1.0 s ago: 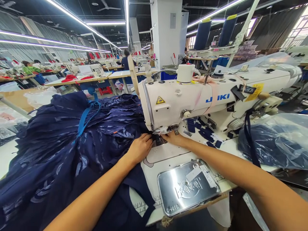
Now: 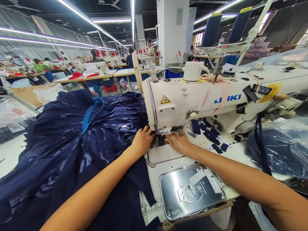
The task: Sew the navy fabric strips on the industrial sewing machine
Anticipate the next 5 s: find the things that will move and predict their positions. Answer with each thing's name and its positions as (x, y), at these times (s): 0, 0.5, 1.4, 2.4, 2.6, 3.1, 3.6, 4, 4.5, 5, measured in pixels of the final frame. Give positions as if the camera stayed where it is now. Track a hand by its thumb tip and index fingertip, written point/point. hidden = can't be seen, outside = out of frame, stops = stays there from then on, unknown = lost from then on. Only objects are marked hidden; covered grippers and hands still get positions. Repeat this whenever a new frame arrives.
navy garment piece with straps: (136, 175) (140, 171) (134, 154) (135, 156) (134, 157) (133, 161) (133, 163) (133, 164) (132, 160) (133, 158)
small navy fabric tab: hidden hidden hidden (176, 141) (174, 143) (168, 142) (163, 142) (162, 144) (162, 141) (161, 140)
left hand: (150, 138)/(155, 137) (152, 136)/(155, 136) (161, 155)/(163, 156) (164, 157)/(166, 157) (161, 154)/(166, 151) (161, 162)/(166, 155) (161, 161)/(165, 158) (161, 159)/(165, 158) (160, 156)/(163, 155) (160, 154)/(163, 153)
right hand: (166, 139)/(166, 140) (165, 137)/(166, 137) (203, 131)/(201, 133) (182, 139)/(178, 137) (177, 145)/(174, 143) (170, 144)/(170, 146) (166, 145)/(167, 146) (166, 146)/(166, 150) (171, 146)/(164, 143) (172, 144)/(163, 142)

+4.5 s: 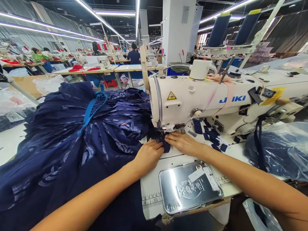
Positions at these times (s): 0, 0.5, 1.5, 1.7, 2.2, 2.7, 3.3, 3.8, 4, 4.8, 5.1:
navy garment piece with straps: (132, 155) (133, 153) (133, 138) (135, 141) (134, 143) (134, 140) (133, 137) (133, 135) (131, 136) (132, 135) (133, 134)
left hand: (160, 152)/(163, 152) (160, 151)/(163, 150) (153, 145)/(156, 145) (158, 147)/(162, 144) (155, 151)/(163, 146) (153, 148)/(162, 145) (151, 143)/(161, 140) (154, 140)/(156, 139) (152, 141)/(154, 139) (150, 135)/(158, 132) (152, 133)/(158, 131)

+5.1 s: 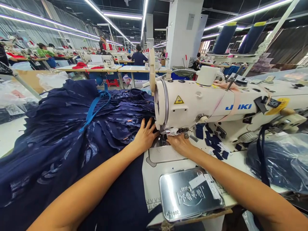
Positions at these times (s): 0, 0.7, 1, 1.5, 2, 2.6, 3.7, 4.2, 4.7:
navy garment piece with straps: (135, 135) (125, 138) (125, 136) (125, 136) hidden hidden hidden hidden hidden
navy garment piece with straps: (129, 196) (129, 196) (116, 202) (137, 167) (130, 169) (126, 166) (126, 184) (126, 184) (127, 180)
small navy fabric tab: hidden hidden hidden hidden hidden (177, 144) (166, 141) (166, 143) (164, 139)
left hand: (153, 135)/(160, 134) (120, 152)/(126, 147) (120, 152)/(124, 151) (137, 138)/(141, 137) (167, 178)/(166, 184) (162, 153)/(167, 154) (157, 161)/(166, 158) (158, 160)/(165, 157) (163, 156)/(166, 153)
right hand: (168, 139)/(169, 141) (172, 144)/(167, 144) (139, 151)/(136, 143) (162, 149)/(160, 144) (210, 139)/(206, 141) (180, 143)/(179, 142) (169, 144)/(168, 146) (171, 150)/(166, 148) (174, 145)/(165, 142)

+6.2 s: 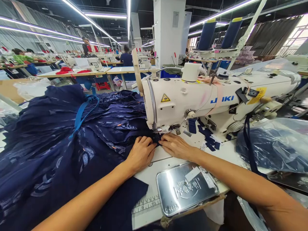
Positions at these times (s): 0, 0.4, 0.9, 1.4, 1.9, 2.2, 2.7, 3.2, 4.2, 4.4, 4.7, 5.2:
navy garment piece with straps: (123, 183) (124, 186) (123, 186) (124, 184) (123, 183) (122, 180) (124, 187) (124, 183) (126, 179) (125, 181) (124, 179) (123, 168)
left hand: (153, 148)/(157, 145) (150, 151)/(160, 145) (148, 153)/(158, 147) (148, 151)/(159, 146) (146, 148)/(157, 143) (145, 143)/(157, 140) (147, 144)/(149, 140) (146, 139)/(152, 136) (148, 136)/(151, 136) (145, 140)/(152, 136) (146, 140)/(153, 136) (147, 136)/(153, 135)
right hand: (162, 145)/(159, 145) (165, 145)/(160, 148) (165, 148)/(159, 147) (164, 147)/(160, 147) (163, 147)/(159, 143) (163, 139)/(159, 138) (163, 135)/(162, 136) (164, 137)/(163, 138) (163, 135)/(161, 134) (164, 135)/(162, 136) (165, 135)/(166, 137) (167, 136)/(166, 138)

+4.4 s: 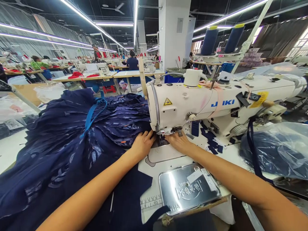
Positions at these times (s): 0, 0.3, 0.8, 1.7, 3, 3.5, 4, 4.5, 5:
navy garment piece with straps: (129, 180) (128, 177) (127, 168) (119, 184) stops
left hand: (148, 141)/(155, 138) (149, 141)/(156, 138) (150, 137)/(156, 137) (138, 115)/(143, 110) (133, 99)/(137, 100) (144, 100)/(147, 104) (131, 98)/(132, 99) (142, 98)/(146, 107) (128, 96)/(130, 101)

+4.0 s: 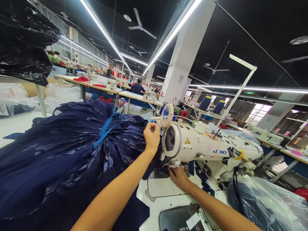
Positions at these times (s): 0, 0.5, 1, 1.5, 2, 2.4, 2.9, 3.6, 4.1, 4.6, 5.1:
left hand: (157, 126)/(158, 127) (168, 129)/(168, 137) (160, 125)/(158, 129) (160, 129)/(158, 134) (164, 166)/(160, 160) (168, 166)/(164, 167) (166, 170)/(170, 171) (163, 121)/(165, 121) (160, 168)/(165, 166) (164, 199)/(168, 195) (164, 197)/(170, 190)
right hand: (170, 169)/(167, 167) (170, 168)/(167, 167) (170, 169)/(167, 168) (170, 169)/(168, 168) (169, 168)/(168, 167) (169, 168)/(168, 167) (170, 168)/(169, 169) (171, 168)/(169, 169) (171, 169)/(168, 169) (171, 169)/(168, 169) (174, 179)/(168, 180)

